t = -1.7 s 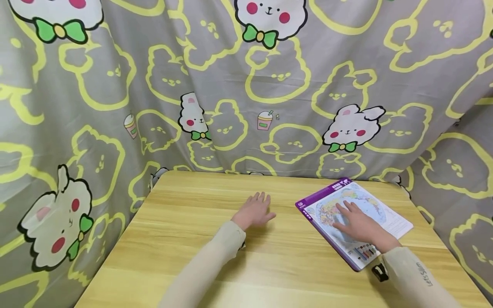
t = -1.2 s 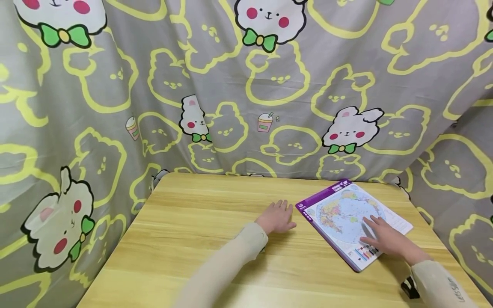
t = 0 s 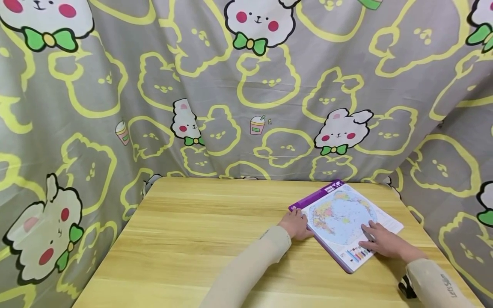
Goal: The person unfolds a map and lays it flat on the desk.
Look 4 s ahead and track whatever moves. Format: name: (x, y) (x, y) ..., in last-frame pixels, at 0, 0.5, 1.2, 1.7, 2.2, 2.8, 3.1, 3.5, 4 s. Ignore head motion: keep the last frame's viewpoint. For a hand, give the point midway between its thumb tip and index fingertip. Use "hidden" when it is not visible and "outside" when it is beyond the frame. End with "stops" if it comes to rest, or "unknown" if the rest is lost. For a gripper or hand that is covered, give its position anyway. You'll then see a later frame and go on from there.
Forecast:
folding world map with purple border: (345, 221) (342, 222) (333, 224) (325, 224) (315, 227) (306, 229) (300, 229) (292, 229) (283, 229)
left hand: (311, 226) (308, 228) (298, 229) (288, 230) (279, 232) (269, 235) (263, 235) (254, 236) unknown
right hand: (364, 238) (360, 239) (351, 242) (342, 244) (334, 248) (324, 251) unknown

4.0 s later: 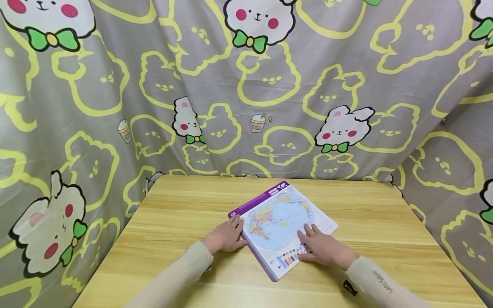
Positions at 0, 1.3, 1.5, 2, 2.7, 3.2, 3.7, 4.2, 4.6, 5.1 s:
right hand: (300, 247) (293, 246) (293, 246) (294, 243) (296, 240) (296, 240) (290, 254) (282, 267) stops

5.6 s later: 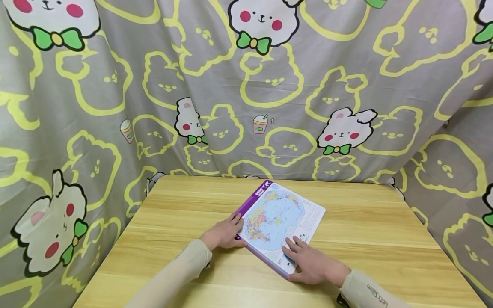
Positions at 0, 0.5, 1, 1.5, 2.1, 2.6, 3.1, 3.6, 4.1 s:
right hand: (284, 265) (285, 262) (287, 257) (288, 255) (289, 252) (291, 249) (290, 247) (292, 243) (291, 242)

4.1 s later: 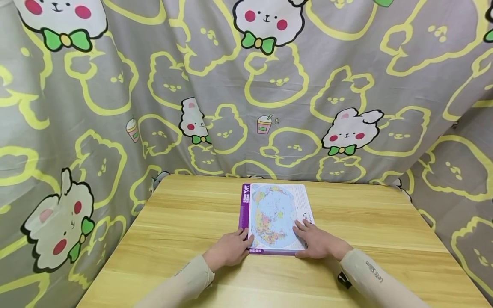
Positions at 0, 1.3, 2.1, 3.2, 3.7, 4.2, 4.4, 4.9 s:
right hand: (295, 242) (278, 245) (259, 245) (254, 245) (255, 245) (257, 241) (257, 238) (259, 236)

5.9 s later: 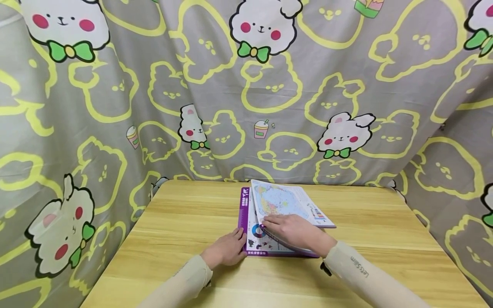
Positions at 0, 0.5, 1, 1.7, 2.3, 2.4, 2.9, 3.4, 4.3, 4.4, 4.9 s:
left hand: (247, 247) (246, 246) (245, 247) (242, 247) (240, 246) (239, 246) (236, 246) (234, 245) (226, 245) (225, 245) unknown
right hand: (268, 228) (275, 225) (281, 225) (289, 221) (295, 218) (295, 218) (300, 216) (303, 213) (308, 212) stops

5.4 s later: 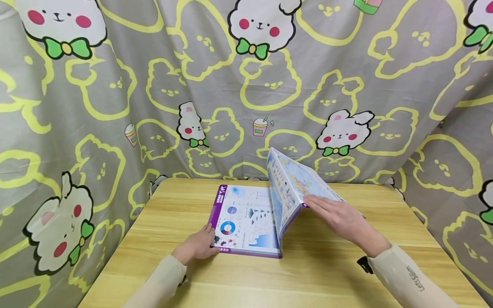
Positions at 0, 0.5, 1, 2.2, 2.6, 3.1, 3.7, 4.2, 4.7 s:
left hand: (217, 241) (210, 240) (206, 239) (196, 238) (193, 238) (191, 238) stops
right hand: (313, 210) (315, 211) (318, 211) (330, 216) (333, 220) (335, 224) (338, 229) (335, 234) (335, 238)

